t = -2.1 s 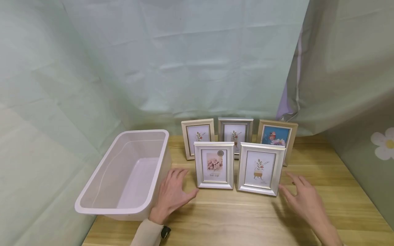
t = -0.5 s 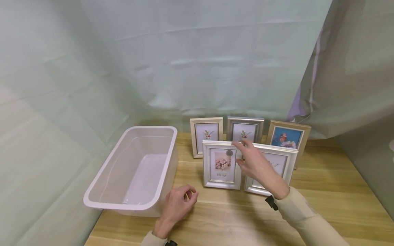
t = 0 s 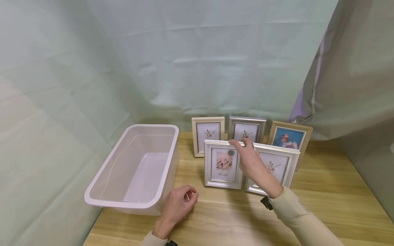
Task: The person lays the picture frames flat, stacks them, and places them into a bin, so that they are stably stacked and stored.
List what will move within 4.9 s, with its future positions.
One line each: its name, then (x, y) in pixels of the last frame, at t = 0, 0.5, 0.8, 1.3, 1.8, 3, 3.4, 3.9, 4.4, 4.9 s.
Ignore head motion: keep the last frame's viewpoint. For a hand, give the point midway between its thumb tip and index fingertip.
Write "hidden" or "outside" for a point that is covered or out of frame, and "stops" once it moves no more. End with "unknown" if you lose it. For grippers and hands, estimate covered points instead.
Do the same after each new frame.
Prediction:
white picture frame with pink bouquet print: (224, 165) (221, 166) (216, 166) (218, 164) (224, 174) (229, 184) (225, 183) (221, 185) stops
left hand: (189, 196) (188, 196) (187, 194) (185, 188) (191, 179) (191, 183) (188, 189) (192, 196) (191, 195) (190, 193)
right hand: (231, 150) (229, 151) (228, 154) (238, 159) (248, 172) (251, 186) (246, 188) (242, 193) (238, 198) (234, 199)

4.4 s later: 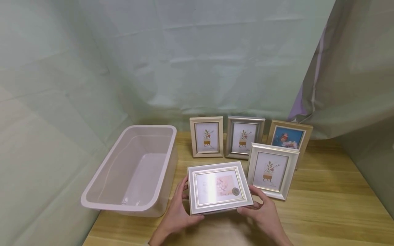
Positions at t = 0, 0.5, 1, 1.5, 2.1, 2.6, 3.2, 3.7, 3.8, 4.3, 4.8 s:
right hand: (237, 199) (233, 200) (232, 201) (230, 199) (229, 199) (230, 199) (234, 196) (259, 180) (265, 174) (284, 157) (283, 158)

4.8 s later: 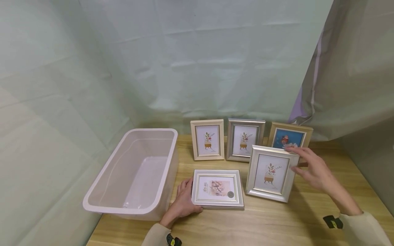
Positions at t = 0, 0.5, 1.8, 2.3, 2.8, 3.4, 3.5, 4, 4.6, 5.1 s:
white picture frame with deer print: (272, 174) (271, 174) (260, 183) (251, 190) (251, 190) (246, 184) (244, 182) (235, 179) (227, 178) (221, 178)
left hand: (191, 194) (190, 188) (208, 184) (210, 181) (213, 185) (202, 186) (202, 187) (205, 195) (196, 190) (192, 187)
right hand: (284, 160) (284, 160) (284, 180) (274, 190) (274, 190) (267, 187) (264, 186) (254, 184) (245, 186) (238, 191)

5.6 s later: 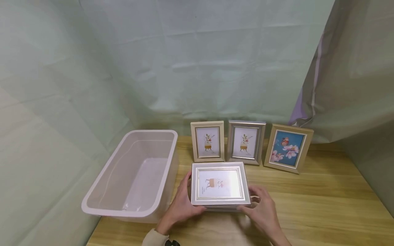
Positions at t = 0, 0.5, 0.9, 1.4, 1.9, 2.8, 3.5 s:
right hand: (235, 199) (232, 201) (232, 203) (232, 204) (233, 203) (212, 145) (209, 130)

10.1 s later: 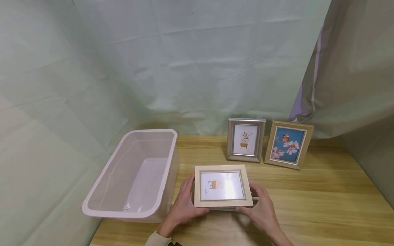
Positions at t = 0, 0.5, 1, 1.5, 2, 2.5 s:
right hand: (235, 198) (234, 199) (234, 199) (234, 196) (248, 167) (254, 133)

